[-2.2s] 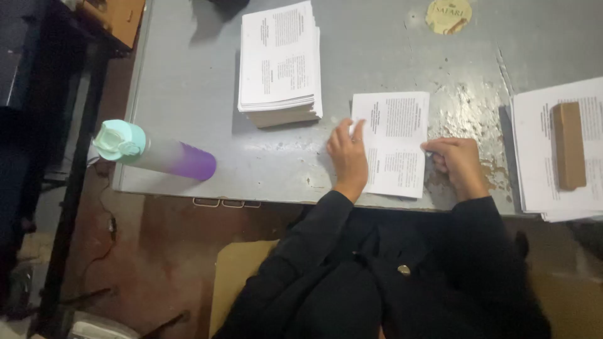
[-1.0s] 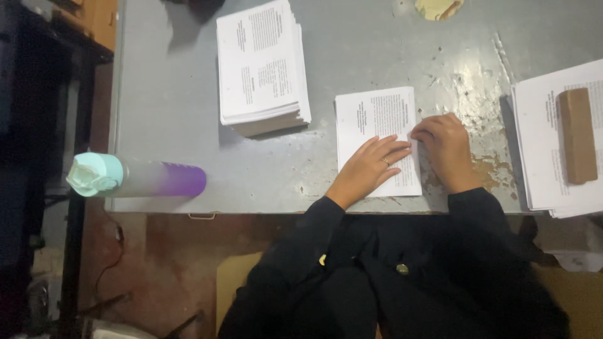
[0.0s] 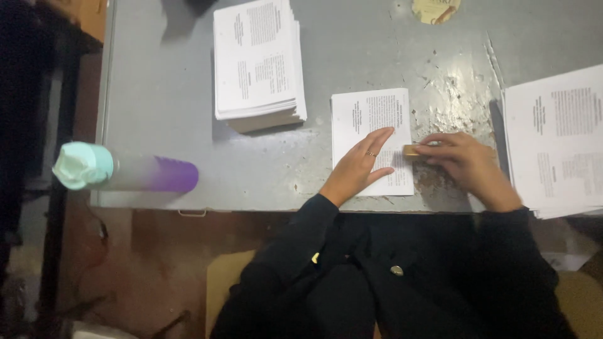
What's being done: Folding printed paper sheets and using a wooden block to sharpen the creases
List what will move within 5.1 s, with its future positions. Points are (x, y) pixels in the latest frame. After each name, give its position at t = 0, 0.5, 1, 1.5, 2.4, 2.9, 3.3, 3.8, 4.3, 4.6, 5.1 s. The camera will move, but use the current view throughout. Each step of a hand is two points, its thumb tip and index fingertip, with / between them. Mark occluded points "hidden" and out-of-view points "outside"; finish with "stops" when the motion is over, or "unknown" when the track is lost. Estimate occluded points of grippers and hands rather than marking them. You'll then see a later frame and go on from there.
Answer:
wooden block: (443, 153) (449, 197) (434, 114) (490, 173) (559, 147) (537, 139) (456, 121) (440, 131) (446, 104) stops
folded printed sheet: (372, 142) (371, 142) (370, 142) (368, 146) (378, 174) (375, 164) (378, 162) (378, 164) (375, 162) (386, 181) outside
left hand: (394, 171)/(392, 129) (393, 173)/(388, 129) (394, 176)/(384, 122) (390, 180)/(388, 132) (386, 212)/(396, 179) (390, 198)/(398, 164) (393, 199)/(391, 141) (398, 199)/(388, 138) (367, 165)/(357, 133) (320, 147)/(328, 140) (323, 147)/(332, 141)
right hand: (432, 159)/(415, 148) (440, 202)/(425, 193) (416, 108)/(414, 114) (483, 172)/(473, 163) (435, 115)/(429, 129) (540, 132)/(530, 118) (438, 124)/(428, 108) (439, 137)/(416, 122) (396, 172)/(396, 141) (404, 222)/(392, 218) (596, 196)/(592, 195)

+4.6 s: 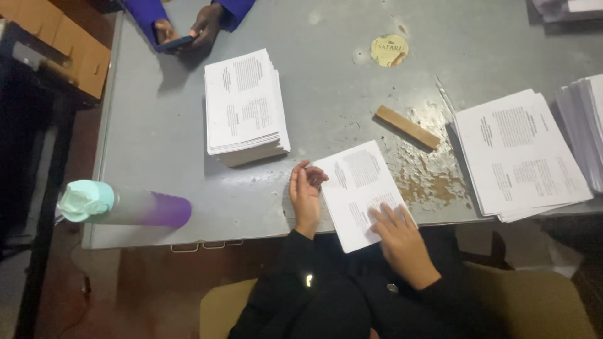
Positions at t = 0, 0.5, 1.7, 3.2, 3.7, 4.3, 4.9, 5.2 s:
wooden block: (407, 127) (407, 127) (407, 131) (426, 122) stops
folded printed sheet: (364, 196) (536, 136) (506, 149) stops
folded printed sheet: (241, 99) (241, 99) (238, 104) (352, 194) (380, 189) (377, 189) (380, 189) (380, 183)
left hand: (302, 171)/(309, 164) (305, 171)/(313, 166) (270, 127)/(262, 125) (334, 167)/(321, 151) (403, 215)/(396, 183) (381, 167)/(375, 143) (323, 242)/(325, 261) (314, 208)/(309, 205)
right hand: (385, 233)/(373, 231) (539, 192)/(535, 191) (410, 164)/(409, 155) (375, 244)/(373, 215) (403, 214)/(419, 188) (421, 213)/(425, 184) (417, 208)/(425, 198) (414, 215)/(414, 216)

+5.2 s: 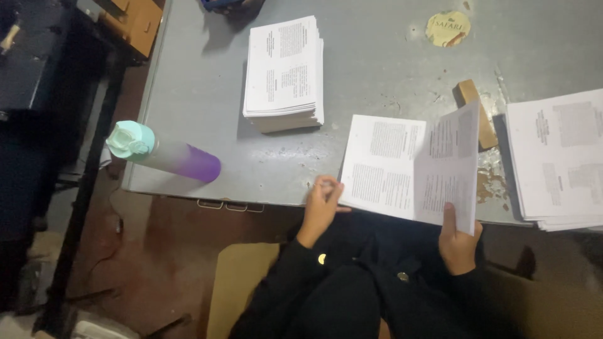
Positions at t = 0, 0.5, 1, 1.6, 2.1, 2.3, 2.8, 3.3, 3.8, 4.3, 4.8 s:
folded printed sheet: (415, 170) (382, 181) (382, 179) (382, 181) (387, 179) (389, 182) (386, 199) (385, 208) stops
left hand: (341, 186)/(336, 183) (350, 181)/(355, 170) (350, 170)/(351, 166) (355, 175)/(346, 168) (356, 175)/(348, 167) (348, 180)/(339, 171) (335, 192)/(330, 186) (337, 199)/(326, 206) (337, 202)/(332, 207) (336, 202)/(327, 211) (332, 205)/(326, 214)
right hand: (445, 210)/(445, 210) (406, 209)/(397, 194) (405, 209)/(393, 192) (432, 205)/(435, 189) (401, 190)/(420, 172) (415, 195)/(427, 180) (423, 212)/(433, 204) (435, 229)/(437, 225) (439, 231)/(441, 229) (439, 235)/(442, 235) (450, 231)/(447, 227)

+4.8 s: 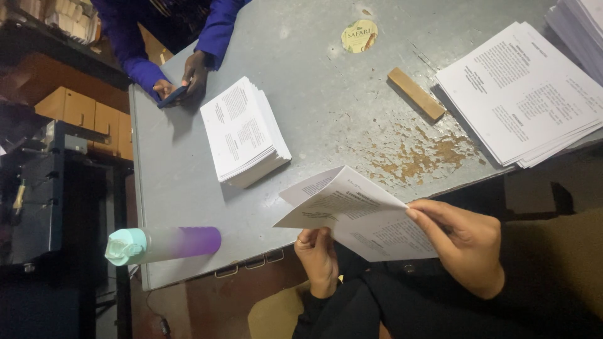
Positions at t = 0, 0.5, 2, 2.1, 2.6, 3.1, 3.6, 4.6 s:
wooden block: (416, 93) (416, 93) (416, 93) (416, 93) (416, 93) (415, 94) (410, 149) (424, 184)
folded printed sheet: (364, 216) (365, 206) (352, 158) (352, 160) (352, 159) (349, 160) (348, 160) (344, 160)
left hand: (326, 228)/(323, 239) (325, 230)/(320, 233) (329, 162)/(327, 150) (350, 164)/(348, 155) (373, 179)/(378, 164) (371, 178)/(376, 166) (372, 181)/(350, 145) (370, 178)/(337, 141)
right hand: (412, 212)/(409, 210) (415, 198)/(413, 199) (387, 149)/(387, 147) (386, 149)/(388, 147) (386, 143)/(389, 140) (405, 108)/(401, 92) (419, 150)/(388, 149) (430, 183)/(402, 182)

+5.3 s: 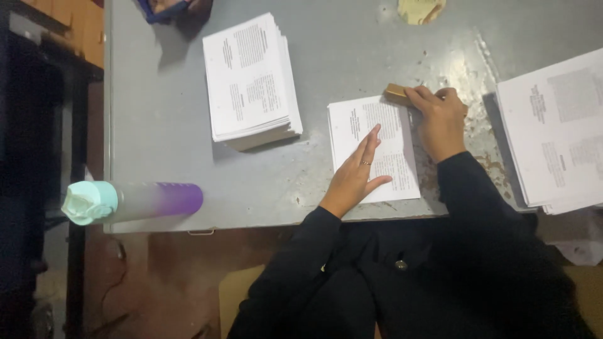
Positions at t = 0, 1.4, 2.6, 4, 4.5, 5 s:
wooden block: (425, 102) (485, 158) (478, 127) (490, 137) stops
folded printed sheet: (374, 149) (374, 156) (557, 123) (580, 126) stops
folded printed sheet: (245, 73) (245, 73) (245, 73) (340, 162) (361, 185) (367, 185)
left hand: (394, 179)/(376, 130) (391, 184)/(385, 144) (284, 119)/(270, 108) (390, 209)/(372, 199) (353, 177)/(324, 133) (334, 147)/(341, 147)
right hand: (427, 107)/(404, 91) (485, 177)/(472, 149) (563, 177)/(567, 164) (453, 162)/(452, 151) (388, 235)/(387, 209) (376, 240)/(397, 196)

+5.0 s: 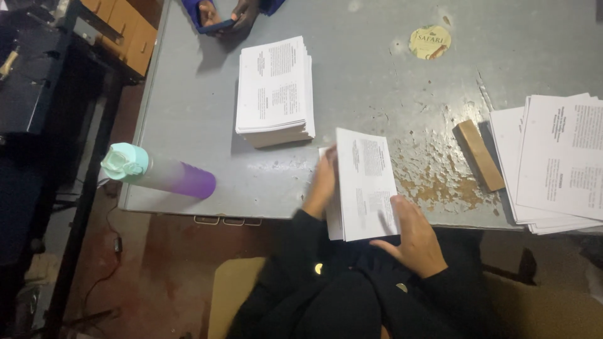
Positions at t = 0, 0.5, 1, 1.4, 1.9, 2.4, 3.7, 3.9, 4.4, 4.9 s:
folded printed sheet: (366, 186) (391, 179) (390, 181) (391, 183) (375, 194) (372, 194) (383, 203) (380, 207) stops
left hand: (338, 149)/(345, 153) (411, 203)/(406, 171) (417, 242)/(421, 209) (330, 229)/(326, 236) (346, 205)/(346, 192) (345, 198)/(341, 192) (341, 212)/(331, 206) (337, 214)/(327, 209) (333, 217)/(323, 217) (331, 224)/(322, 224)
right hand: (371, 241)/(392, 199) (436, 212)/(455, 190) (434, 210)/(442, 190) (440, 218)/(444, 189) (400, 223)/(381, 210) (385, 227)/(369, 210) (402, 220)/(411, 214) (410, 221)/(413, 217) (423, 228)/(427, 228) (397, 238)/(427, 208)

